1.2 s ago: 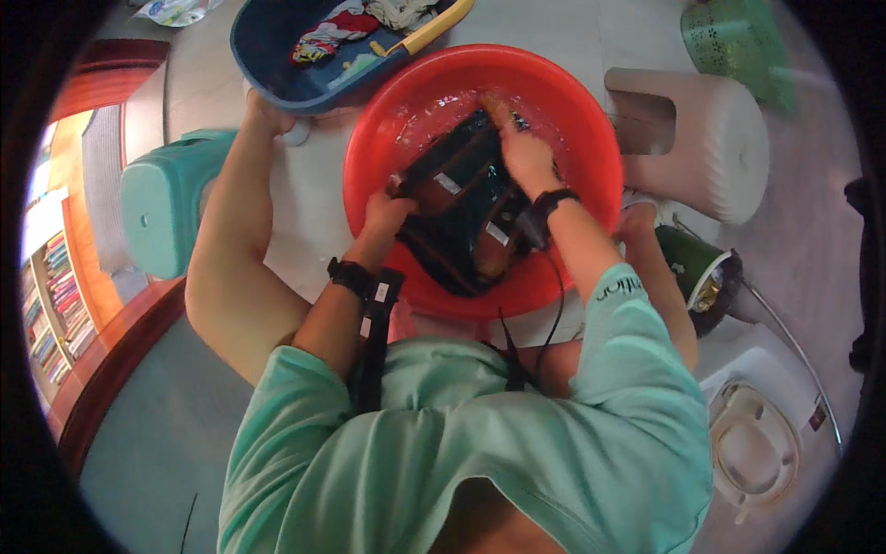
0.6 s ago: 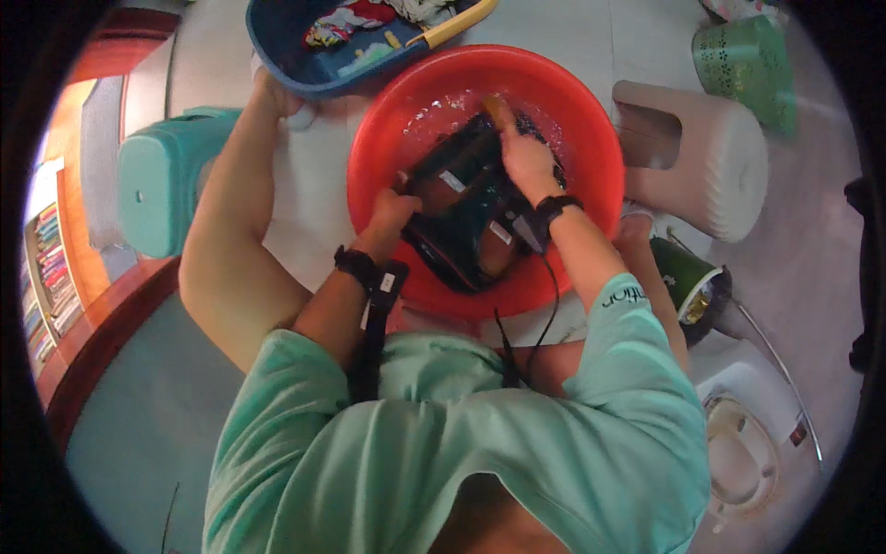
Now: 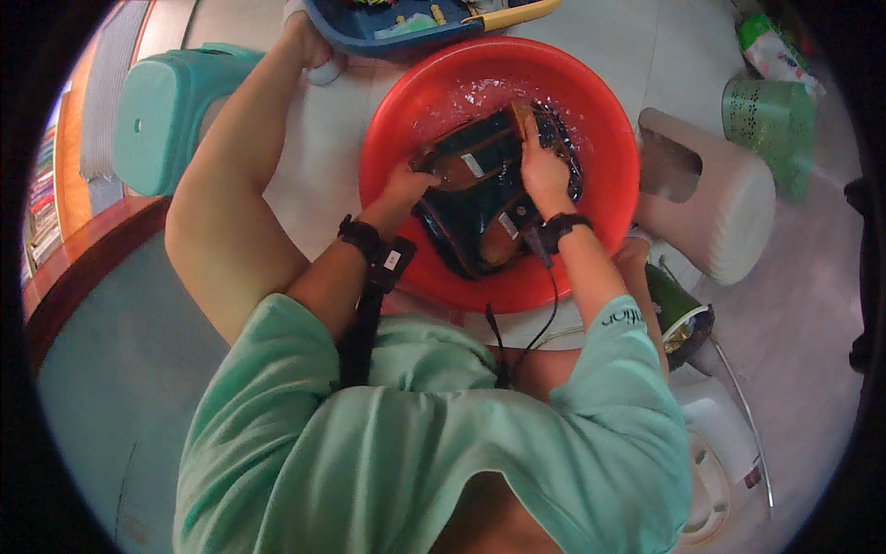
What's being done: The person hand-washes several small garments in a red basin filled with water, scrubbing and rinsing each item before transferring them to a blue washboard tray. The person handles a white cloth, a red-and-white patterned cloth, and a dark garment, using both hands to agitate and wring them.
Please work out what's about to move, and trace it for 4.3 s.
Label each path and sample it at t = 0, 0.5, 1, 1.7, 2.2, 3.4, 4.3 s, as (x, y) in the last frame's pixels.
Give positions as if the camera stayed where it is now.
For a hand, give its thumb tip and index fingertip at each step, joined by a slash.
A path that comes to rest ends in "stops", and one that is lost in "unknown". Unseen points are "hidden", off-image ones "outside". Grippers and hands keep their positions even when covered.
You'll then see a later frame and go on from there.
wooden scrub brush: (527, 126) (512, 139) (487, 150) (498, 136) (446, 161) (572, 160) (445, 205)
left hand: (437, 172)/(435, 159) (411, 152)/(415, 162) (407, 155)/(420, 173) (413, 154)/(416, 163) (423, 166)/(422, 171) (440, 188)/(439, 175) (426, 161)/(427, 175)
right hand: (528, 147)/(533, 119) (514, 160)/(519, 132) (498, 176)/(498, 143) (507, 160)/(506, 128) (460, 190)/(458, 155) (563, 172)/(582, 152) (455, 244)/(458, 206)

